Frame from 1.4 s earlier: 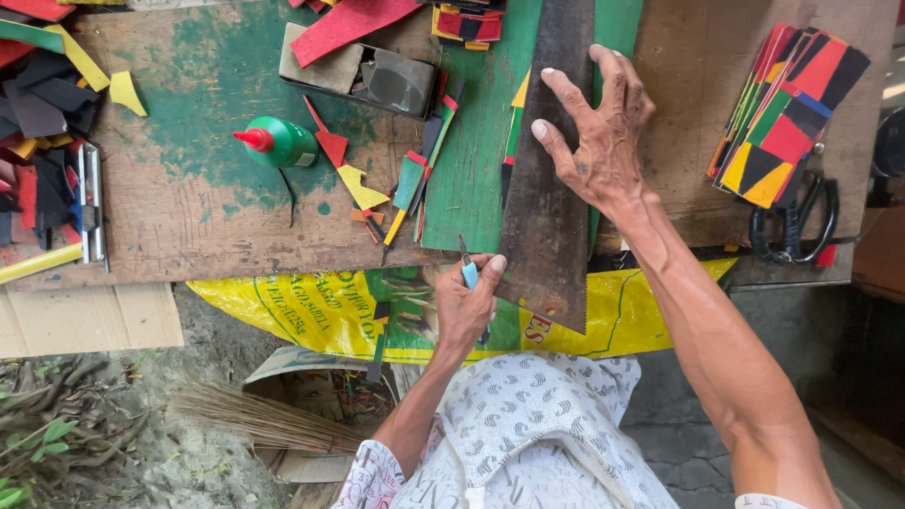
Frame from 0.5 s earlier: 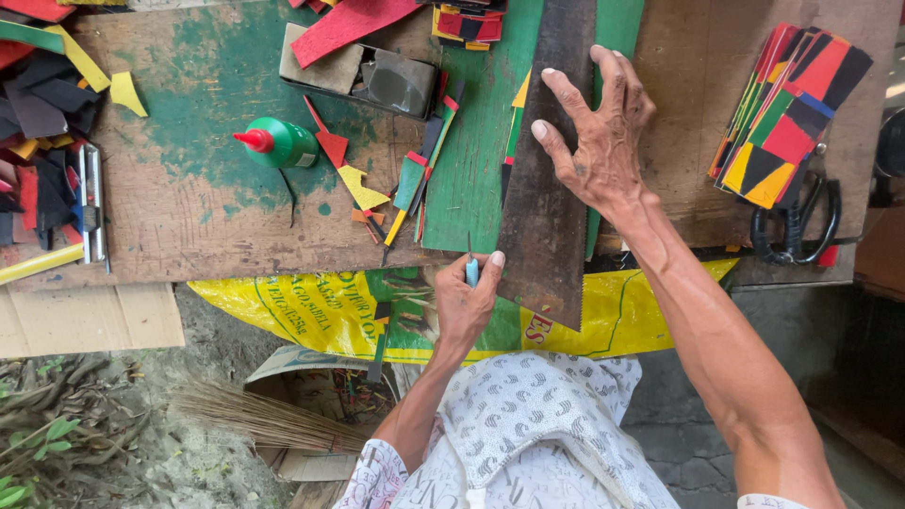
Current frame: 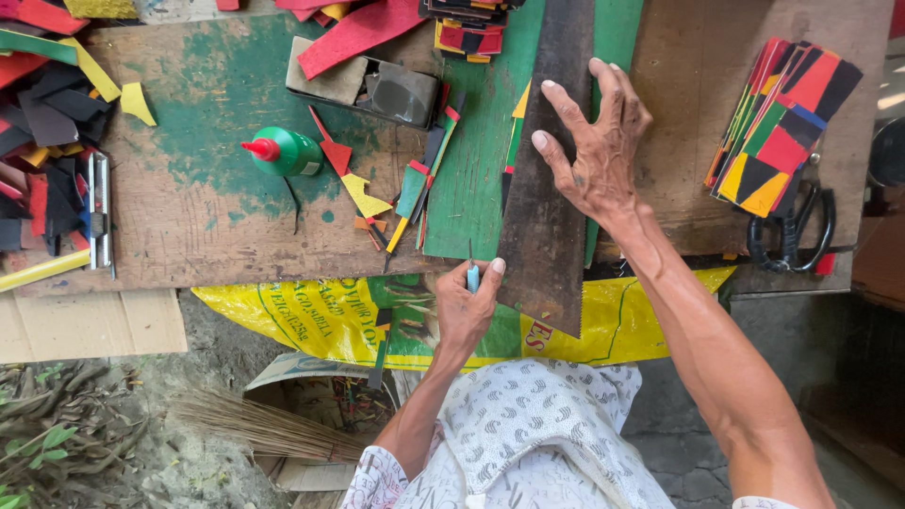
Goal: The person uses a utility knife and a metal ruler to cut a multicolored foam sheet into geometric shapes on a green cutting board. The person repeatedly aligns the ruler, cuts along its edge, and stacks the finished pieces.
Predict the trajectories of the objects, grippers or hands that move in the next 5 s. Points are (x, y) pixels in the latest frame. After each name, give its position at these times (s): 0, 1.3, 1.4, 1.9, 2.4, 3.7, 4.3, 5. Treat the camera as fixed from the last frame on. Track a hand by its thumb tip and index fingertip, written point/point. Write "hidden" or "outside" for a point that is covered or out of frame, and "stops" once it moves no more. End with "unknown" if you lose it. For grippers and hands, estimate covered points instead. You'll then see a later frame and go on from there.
light blue utility knife: (474, 276) (509, 153) (521, 130) (529, 104) (526, 107) (522, 171) (513, 224) (500, 205)
left hand: (499, 263)/(500, 277) (510, 164)/(515, 149) (522, 135)/(528, 124) (532, 107)/(533, 101) (529, 109)/(528, 103) (524, 181)/(523, 181) (511, 240)/(512, 224) (502, 220)/(504, 210)
right hand: (535, 137)/(548, 89) (535, 200)/(548, 98) (548, 191)/(549, 94) (538, 193)/(547, 96) (532, 195)/(544, 96) (530, 203)/(548, 88) (526, 202)/(549, 88) (534, 204)/(548, 94)

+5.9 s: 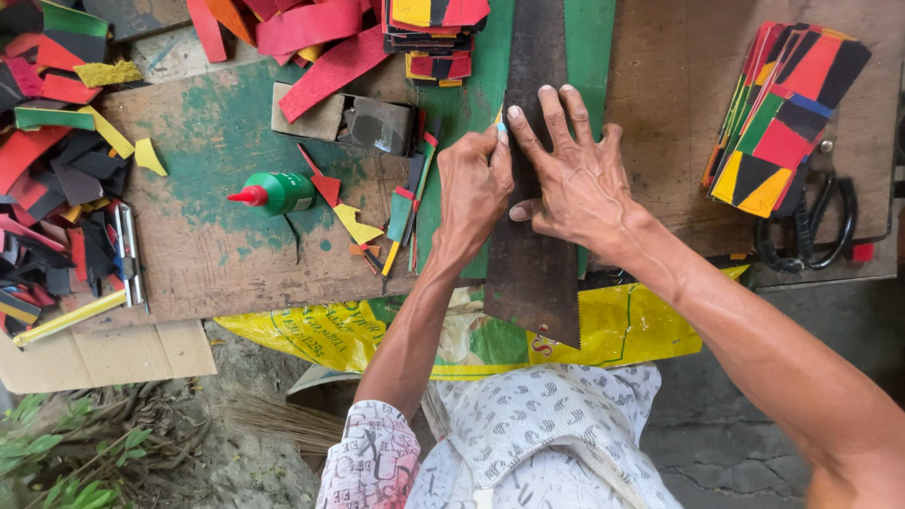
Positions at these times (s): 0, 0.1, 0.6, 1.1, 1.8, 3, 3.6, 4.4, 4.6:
light blue utility knife: (501, 130) (501, 129) (499, 179) (499, 193) (488, 280) (496, 129) (498, 140) (490, 196) (492, 194)
left hand: (503, 132)/(502, 136) (504, 134)/(502, 143) (501, 190)/(499, 196) (502, 202)/(502, 201) (490, 290)/(491, 276) (497, 130)/(497, 121) (500, 150)/(498, 157) (490, 204)/(492, 200) (493, 201)/(494, 206)
right hand: (521, 218)/(516, 112) (521, 217)/(514, 111) (524, 214)/(516, 108) (522, 221)/(517, 108) (512, 225)/(517, 111) (516, 211)/(512, 115) (521, 209)/(512, 111) (514, 216)/(494, 133) (513, 221)/(494, 132)

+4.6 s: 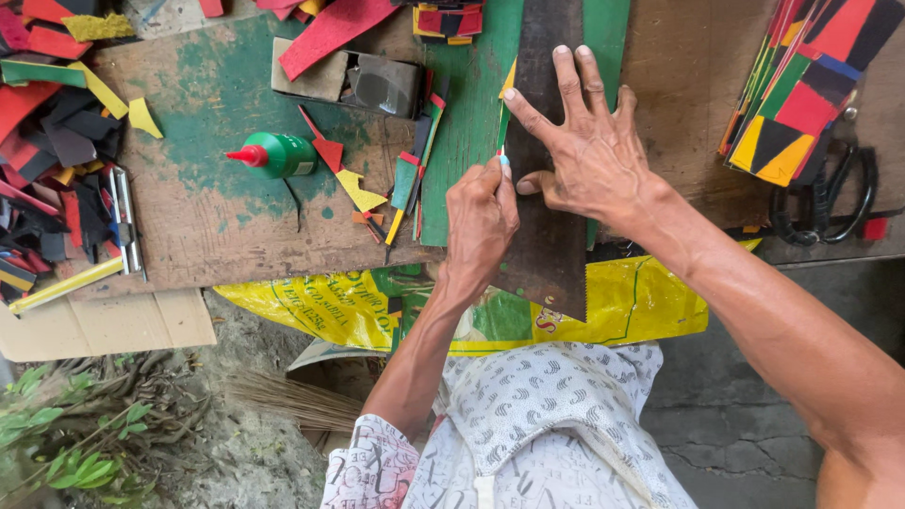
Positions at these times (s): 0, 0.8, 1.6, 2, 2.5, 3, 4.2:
light blue utility knife: (505, 163) (499, 228) (498, 86) (485, 100) (504, 129) (506, 128) (497, 217)
left hand: (506, 170)/(507, 175) (500, 245)/(504, 228) (507, 91)/(497, 92) (496, 111)/(482, 92) (507, 139)/(513, 129) (512, 135)/(516, 152) (497, 222)/(500, 212)
right hand: (526, 193)/(509, 97) (528, 182)/(514, 80) (525, 185)/(537, 73) (524, 185)/(534, 71) (537, 179)/(531, 72) (535, 180)/(533, 72) (525, 183)/(534, 66)

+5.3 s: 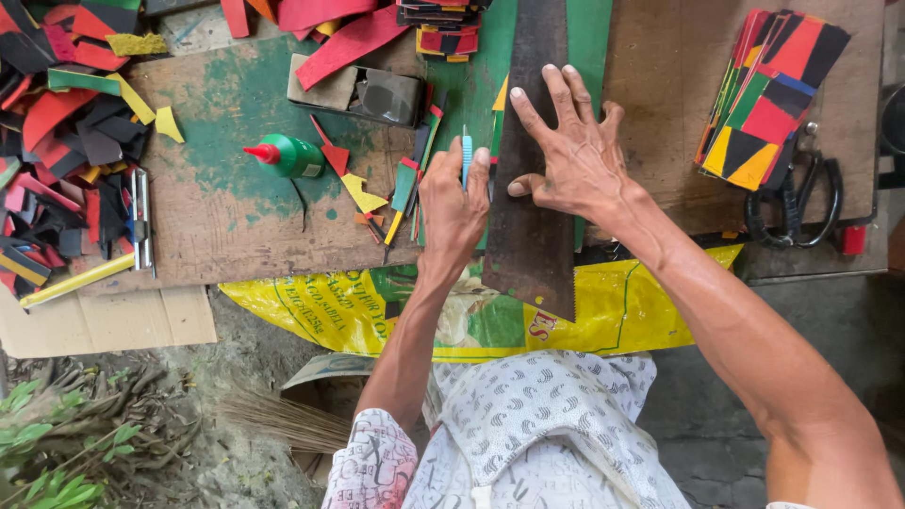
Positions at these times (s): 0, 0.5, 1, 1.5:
light blue utility knife: (467, 153) (498, 148) stops
left hand: (486, 149)/(480, 152) (504, 156)/(511, 163) (505, 154)/(510, 165) (500, 149)/(500, 161)
right hand: (515, 193)/(517, 94) (515, 200)/(519, 73) (517, 198)/(532, 75) (517, 198)/(530, 75)

